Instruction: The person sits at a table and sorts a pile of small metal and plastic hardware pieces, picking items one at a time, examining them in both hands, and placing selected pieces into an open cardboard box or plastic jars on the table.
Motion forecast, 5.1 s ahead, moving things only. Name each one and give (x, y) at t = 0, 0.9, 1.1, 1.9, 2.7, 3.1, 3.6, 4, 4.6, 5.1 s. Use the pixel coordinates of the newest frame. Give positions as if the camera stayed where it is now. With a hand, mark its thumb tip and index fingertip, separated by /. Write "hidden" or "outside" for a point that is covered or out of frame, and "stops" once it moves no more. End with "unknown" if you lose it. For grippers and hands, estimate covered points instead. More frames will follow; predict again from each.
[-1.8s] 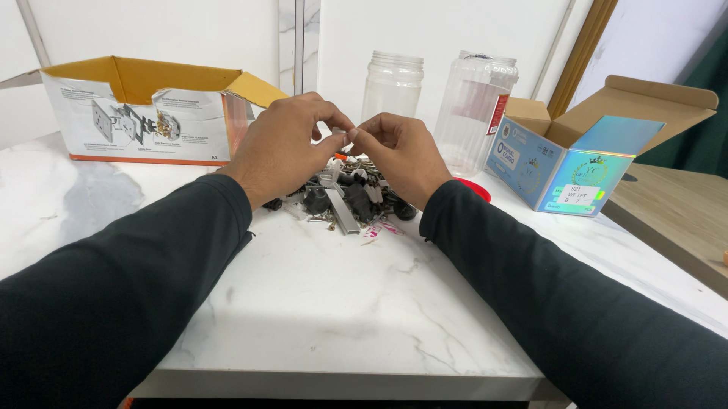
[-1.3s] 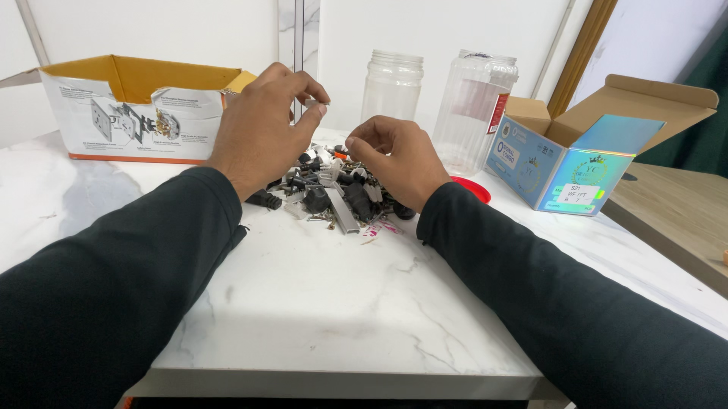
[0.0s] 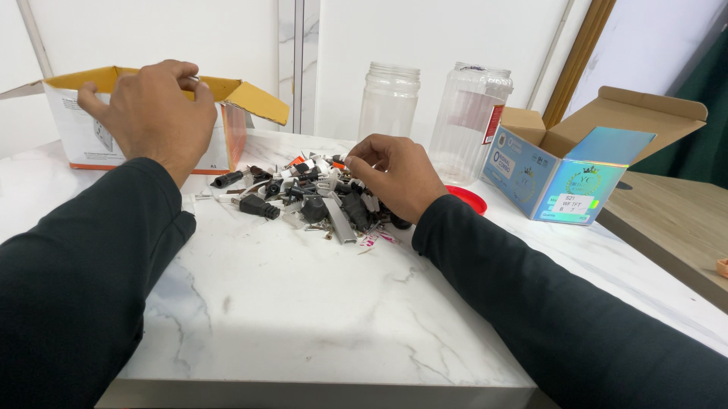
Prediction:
small black plastic knob: hidden hidden hidden (331, 180) (361, 150) (358, 151) (322, 112) (238, 56) (161, 78) hidden
left hand: (195, 88)/(191, 78) (302, 109)/(290, 114) (309, 118)/(295, 132) (328, 131)/(320, 156) (353, 163)/(350, 149) (352, 151)/(346, 147) (314, 112)/(314, 107) (244, 79)/(243, 72) (231, 94)/(189, 70) (301, 104)/(282, 94)
right hand: (351, 161)/(354, 163) (310, 210)/(317, 178) (305, 232)/(309, 194) (329, 191)/(331, 175) (350, 165)/(360, 151) (350, 169)/(358, 141) (356, 163)/(372, 112) (355, 167)/(364, 130) (353, 172)/(364, 133) (315, 195)/(329, 157)

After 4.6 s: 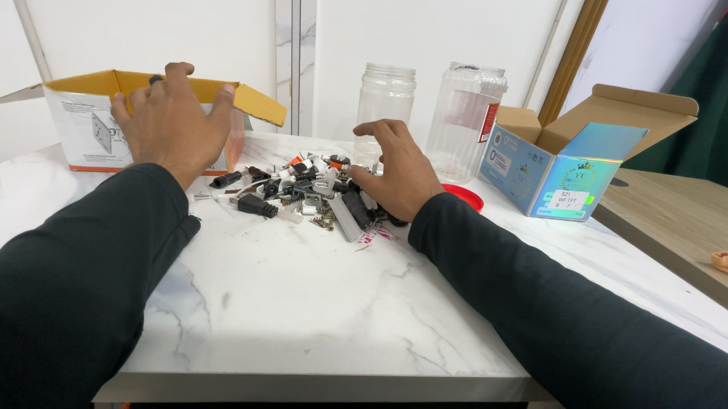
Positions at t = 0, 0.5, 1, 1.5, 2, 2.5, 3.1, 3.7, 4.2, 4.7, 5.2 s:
small translucent plastic tube: hidden hidden hidden hidden hidden hidden hidden (347, 149) (346, 154) (237, 72) hidden
left hand: (226, 95)/(184, 72) (295, 104)/(277, 95) (322, 137)/(306, 149) (321, 165)/(314, 163) (322, 181)/(319, 174) (322, 185)/(318, 179) (324, 160)/(323, 149) (339, 147)/(343, 141) (343, 156)/(339, 156) (228, 76)/(226, 69) (238, 99)/(228, 75)
right hand: (348, 171)/(358, 132) (310, 195)/(324, 157) (314, 219)/(313, 196) (315, 209)/(320, 201) (355, 177)/(356, 175) (346, 185)/(356, 185) (349, 163)/(358, 131) (347, 158)/(350, 150) (346, 157)/(354, 149) (354, 157)/(353, 152) (353, 166)/(357, 156)

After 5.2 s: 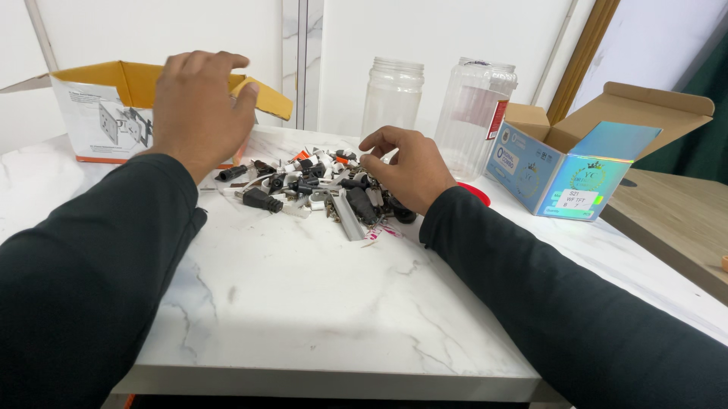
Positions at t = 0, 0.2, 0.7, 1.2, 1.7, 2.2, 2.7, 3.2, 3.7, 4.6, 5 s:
small white plastic clip: hidden hidden hidden hidden hidden hidden hidden hidden hidden (343, 132) (327, 108)
left hand: (249, 91)/(240, 67) (312, 130)/(313, 121) (326, 159)/(326, 150) (323, 133)/(324, 135) (250, 94)/(227, 82) (345, 175)/(347, 166) (356, 171)/(345, 173) (365, 178)/(362, 166) (356, 178)/(364, 159) (348, 142)/(349, 129) (325, 115)/(319, 110)
right hand: (364, 161)/(367, 151) (352, 173)/(350, 157) (355, 167)/(350, 159) (356, 146)/(358, 142) (359, 161)/(350, 149) (389, 174)/(375, 143) (380, 179)/(366, 152) (373, 176)/(368, 151) (374, 168)/(364, 146) (373, 149)/(379, 92) (370, 135)/(374, 102)

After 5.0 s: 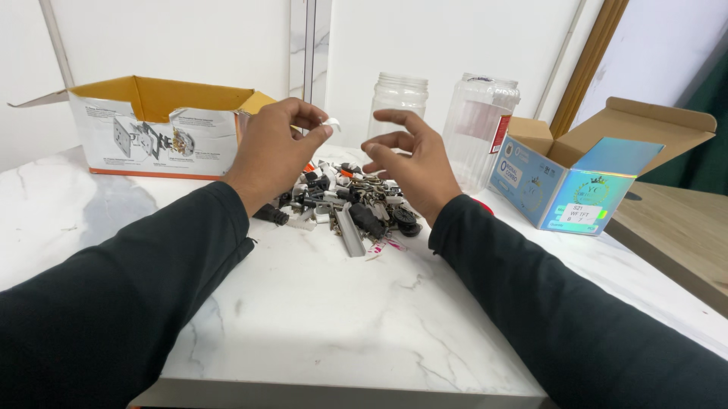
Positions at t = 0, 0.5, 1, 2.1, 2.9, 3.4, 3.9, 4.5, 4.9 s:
small white plastic clip: (331, 123) (244, 83) (236, 99) hidden hidden hidden hidden hidden hidden
left hand: (329, 129)/(323, 124) (246, 84)/(248, 83) (248, 109)/(237, 98) (373, 209)/(351, 176) (357, 196)/(349, 190) (358, 197)/(353, 197) (350, 191)/(346, 175) (350, 190)/(352, 162) (349, 198)/(354, 159)
right hand: (372, 149)/(376, 116) (368, 170)/(365, 151) (366, 173)/(365, 155) (366, 190)/(367, 165) (380, 195)/(378, 167) (387, 178)/(382, 153) (380, 190)/(378, 163) (367, 189)/(366, 159) (372, 188)/(365, 161)

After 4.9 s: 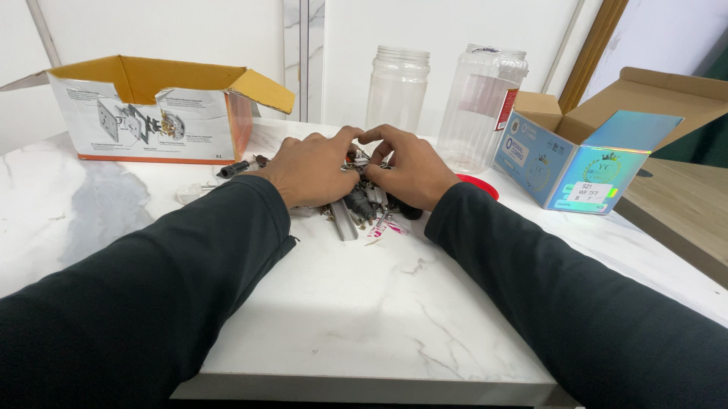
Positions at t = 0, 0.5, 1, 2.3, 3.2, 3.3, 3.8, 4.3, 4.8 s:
dark curved metal hook: hidden hidden hidden (350, 132) (351, 136) (351, 136) (352, 139) (349, 148) (356, 148)
clear plastic jar with red label: (483, 108) (483, 108) (483, 108) (483, 108) (459, 101) (455, 101) (425, 95) (395, 91) (382, 90)
plain clear plastic jar: (397, 97) (397, 97) (397, 97) (397, 97) (397, 97) (397, 97) (363, 93) (338, 88) (327, 89)
left hand: (349, 181)/(353, 140) (350, 180)/(353, 159) (358, 171)/(363, 156) (352, 131)/(344, 149) (347, 136)/(345, 141) (347, 137)/(345, 140) (349, 142)/(345, 145) (349, 151)/(347, 152) (353, 149)/(347, 151)
right hand: (372, 171)/(364, 142) (377, 170)/(371, 139) (379, 175)/(376, 138) (461, 113)/(495, 81) (435, 135)/(485, 123) (434, 136)/(481, 124) (410, 134)/(453, 118) (385, 133)/(425, 116) (430, 131)/(451, 108)

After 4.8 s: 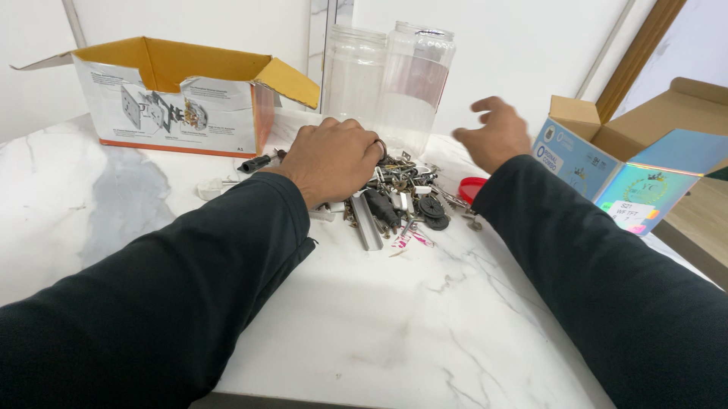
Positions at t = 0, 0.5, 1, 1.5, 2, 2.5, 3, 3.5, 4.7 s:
dark curved metal hook: (380, 149) (380, 144) (393, 145) (407, 138) (398, 127) (396, 123) (468, 122) (543, 91) hidden
blue holographic cardboard box: (623, 165) (630, 167) (551, 140) (531, 131) stops
left hand: (377, 151)/(371, 152) (378, 145)/(369, 154) (393, 146)/(377, 157) (406, 140)/(387, 164) (397, 132)/(393, 151) (398, 132)/(397, 136) (391, 159)/(396, 110) (389, 173)/(392, 151) (386, 185)/(388, 177)
right hand: (457, 135)/(481, 111) (556, 151)/(586, 121) (525, 143)/(525, 133) (434, 121)/(434, 122) (409, 130)/(402, 133) (410, 124)/(400, 129) (467, 109)/(461, 105) (511, 115)/(549, 92) (409, 163)/(410, 150)

